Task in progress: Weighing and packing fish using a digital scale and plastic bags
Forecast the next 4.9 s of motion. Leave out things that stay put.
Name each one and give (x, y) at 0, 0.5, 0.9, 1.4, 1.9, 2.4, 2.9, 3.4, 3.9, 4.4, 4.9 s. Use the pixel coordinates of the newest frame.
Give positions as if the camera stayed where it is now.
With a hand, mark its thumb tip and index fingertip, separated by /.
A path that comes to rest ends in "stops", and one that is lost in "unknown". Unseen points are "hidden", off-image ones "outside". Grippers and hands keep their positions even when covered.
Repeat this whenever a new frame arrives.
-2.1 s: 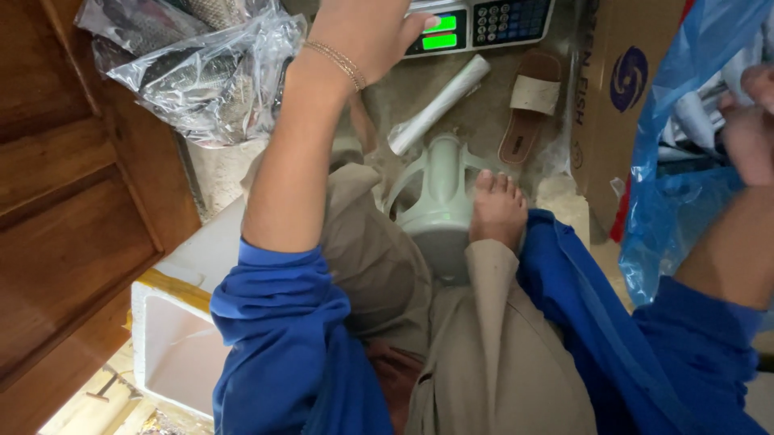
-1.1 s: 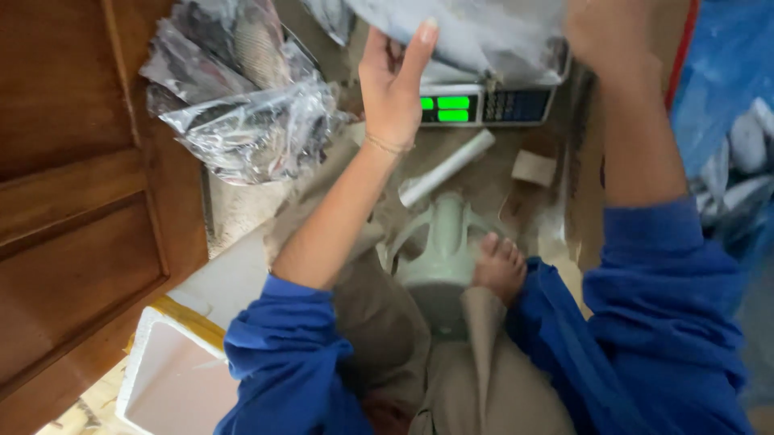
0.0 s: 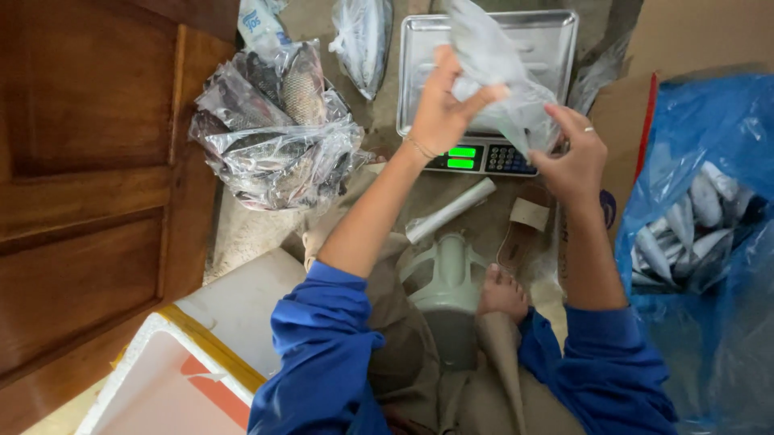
clear plastic bag: (508, 87) (497, 107) (502, 112) (498, 103) (505, 99) (507, 90) (511, 71) (510, 86) (497, 89) stops
small silver fish: (484, 54) (529, 126) (483, 118) (513, 131) (518, 115) (507, 98) (510, 92) hidden hidden hidden hidden
left hand: (503, 96)/(493, 68) (518, 148)/(538, 108) (464, 146)/(490, 101) (486, 142)/(522, 120) (499, 104)/(503, 100) (474, 92)/(483, 52) (479, 85)/(474, 31) (490, 87)/(476, 50) (471, 76)/(454, 43) (453, 69)/(436, 35) (441, 80)/(428, 43)
right hand: (538, 153)/(548, 108) (527, 159)/(558, 101) (518, 168)/(551, 105) (524, 170)/(557, 107) (522, 168)/(554, 102) (550, 134)/(571, 61) (563, 83)/(569, 13) (560, 98)/(558, 57) (557, 99)/(560, 75) (566, 100)/(571, 75) outside

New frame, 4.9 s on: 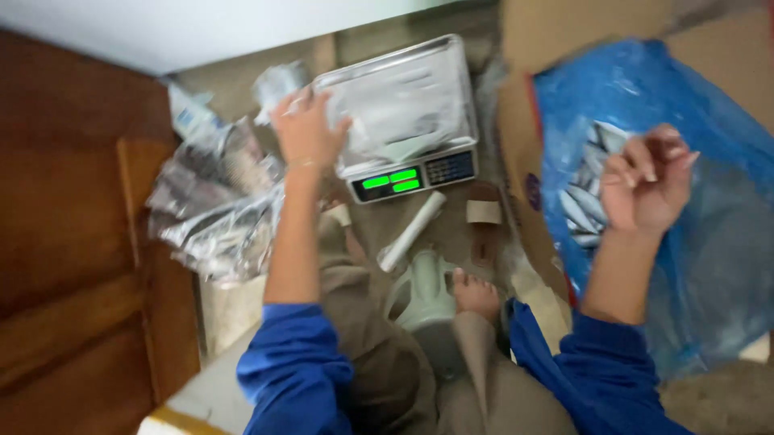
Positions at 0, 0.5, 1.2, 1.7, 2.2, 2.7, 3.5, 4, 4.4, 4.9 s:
large blue plastic bag: (659, 205) (674, 210) (664, 224) (678, 221) (682, 207) (674, 218) (645, 209) (645, 205) (645, 205) (647, 224)
small silver fish: hidden hidden hidden hidden hidden hidden hidden (580, 246) (594, 216) hidden
cardboard box: (532, 79) (532, 79) (532, 79) (532, 79) (518, 90) (520, 92) (535, 96) stops
left hand: (349, 119)/(328, 93) (334, 126)/(316, 105) (326, 119)/(309, 106) (329, 120)/(315, 106) (328, 121)/(313, 105) (331, 123)/(313, 107) (333, 125)/(316, 108) (329, 125)/(312, 109) (329, 126)/(312, 110) (335, 128)/(320, 111)
right hand: (691, 158)/(678, 153) (649, 229)/(653, 223) (685, 255)/(700, 240) (566, 221)/(577, 203) (483, 221)/(511, 180) (528, 214)/(549, 206) (541, 238)/(543, 236) (530, 231)/(539, 234) (608, 225)/(603, 224) (522, 245)/(536, 232)

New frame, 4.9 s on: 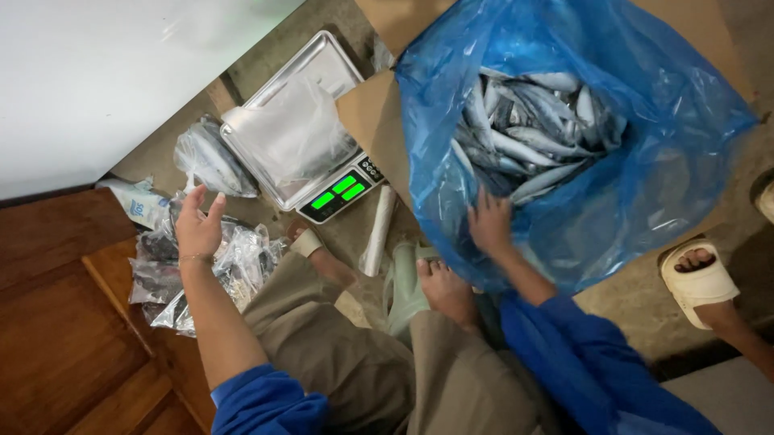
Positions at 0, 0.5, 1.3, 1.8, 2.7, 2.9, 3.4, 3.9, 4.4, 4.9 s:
small silver fish: hidden hidden hidden hidden hidden hidden hidden hidden (543, 175) (603, 178)
left hand: (223, 197)/(205, 186) (224, 197)/(206, 188) (223, 201)/(205, 193) (220, 203)/(201, 193) (219, 206)/(202, 197) (214, 209)/(197, 197) (222, 207)/(203, 197) (225, 211)/(209, 202) (219, 211)/(203, 193) (224, 210)/(209, 194)
right hand: (470, 209)/(479, 190) (492, 206)/(490, 196) (542, 178)/(540, 173) (536, 182)/(536, 182) (578, 165)/(579, 168) (606, 141)/(603, 140) (546, 184)/(544, 183) (529, 197)/(528, 199) (563, 169)/(571, 159) (625, 173)/(633, 168)

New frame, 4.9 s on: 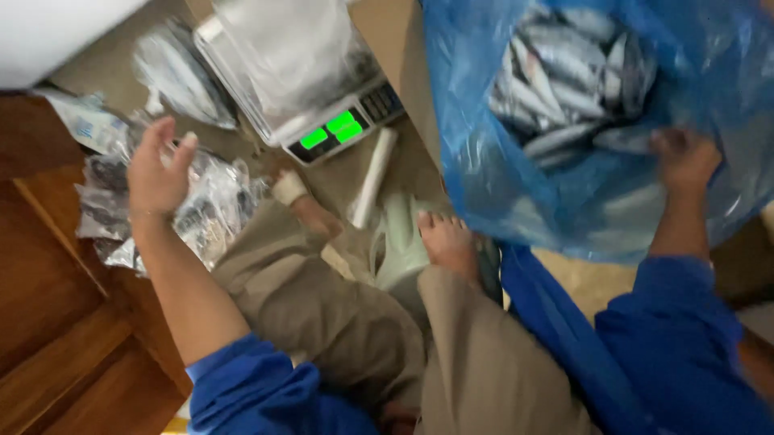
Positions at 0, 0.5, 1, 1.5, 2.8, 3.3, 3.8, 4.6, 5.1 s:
small silver fish: hidden hidden hidden hidden (464, 100) (262, 96) (236, 83) (215, 72) (221, 83)
left hand: (191, 144)/(170, 122) (206, 146)/(187, 126) (206, 161)/(186, 143) (204, 177)/(186, 160) (315, 109)/(307, 98) (281, 103)/(254, 101) (205, 75)/(192, 82) (241, 98)/(220, 93) (232, 128)/(211, 131)
right hand: (655, 137)/(664, 132) (690, 72)/(692, 71) (646, 61)/(665, 35) (632, 64)/(648, 47) (499, 62)/(494, 46) (303, 43)/(324, 47) (329, 61)/(316, 36) (373, 124)/(369, 110) (375, 201)/(372, 184)

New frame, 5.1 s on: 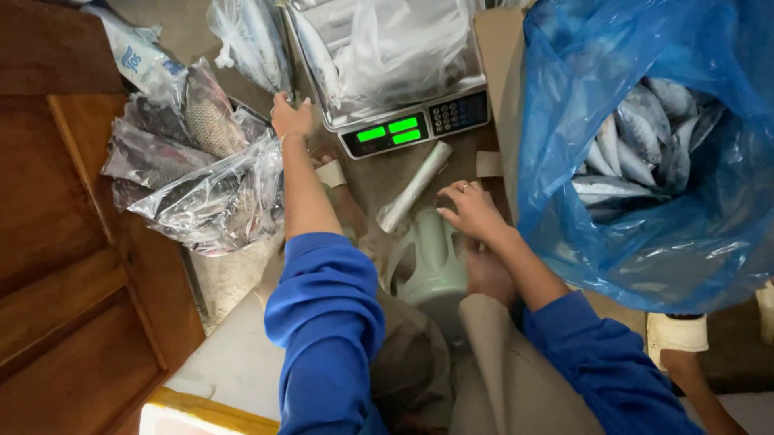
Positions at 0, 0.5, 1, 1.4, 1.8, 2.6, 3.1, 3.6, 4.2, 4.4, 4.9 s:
small silver fish: (314, 51) (314, 51) (314, 51) (318, 50) (326, 48) (327, 40) (349, 24) stops
left hand: (310, 98)/(286, 94) (313, 105)/(293, 100) (326, 92)/(309, 86) (336, 90)/(318, 74) (333, 83)/(325, 72) (354, 71)/(330, 77) (338, 62)/(305, 59) (332, 59)/(310, 30) (430, 140)/(427, 93) (427, 138)/(423, 91) (437, 122)/(432, 79)
right hand: (440, 212)/(439, 195) (462, 200)/(463, 184) (473, 187)/(475, 171) (513, 167)/(520, 152) (506, 171)/(512, 153) (480, 209)/(487, 206) outside/(771, 145) (625, 170)/(625, 176) (604, 153)/(622, 136) (595, 153)/(600, 150) (612, 125)/(639, 100)

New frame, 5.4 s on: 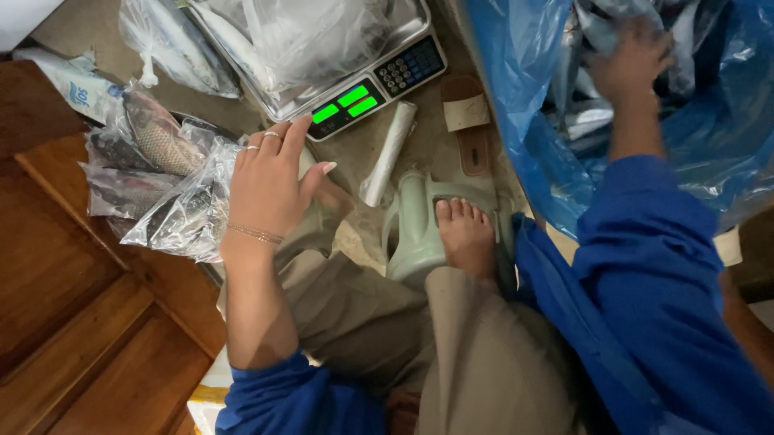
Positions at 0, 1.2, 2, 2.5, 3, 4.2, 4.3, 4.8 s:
small silver fish: hidden hidden (626, 70) (466, 47) hidden hidden hidden hidden
left hand: (327, 164)/(304, 116) (324, 175)/(302, 124) (303, 172)/(273, 120) (273, 166)/(235, 121) (248, 160)/(205, 122) (262, 160)/(223, 117) (262, 160)/(224, 118) (265, 159)/(231, 118)
right hand: (603, 61)/(622, 19) (633, 74)/(646, 69) (677, 65)/(673, 98) (551, 83)/(547, 80) unknown

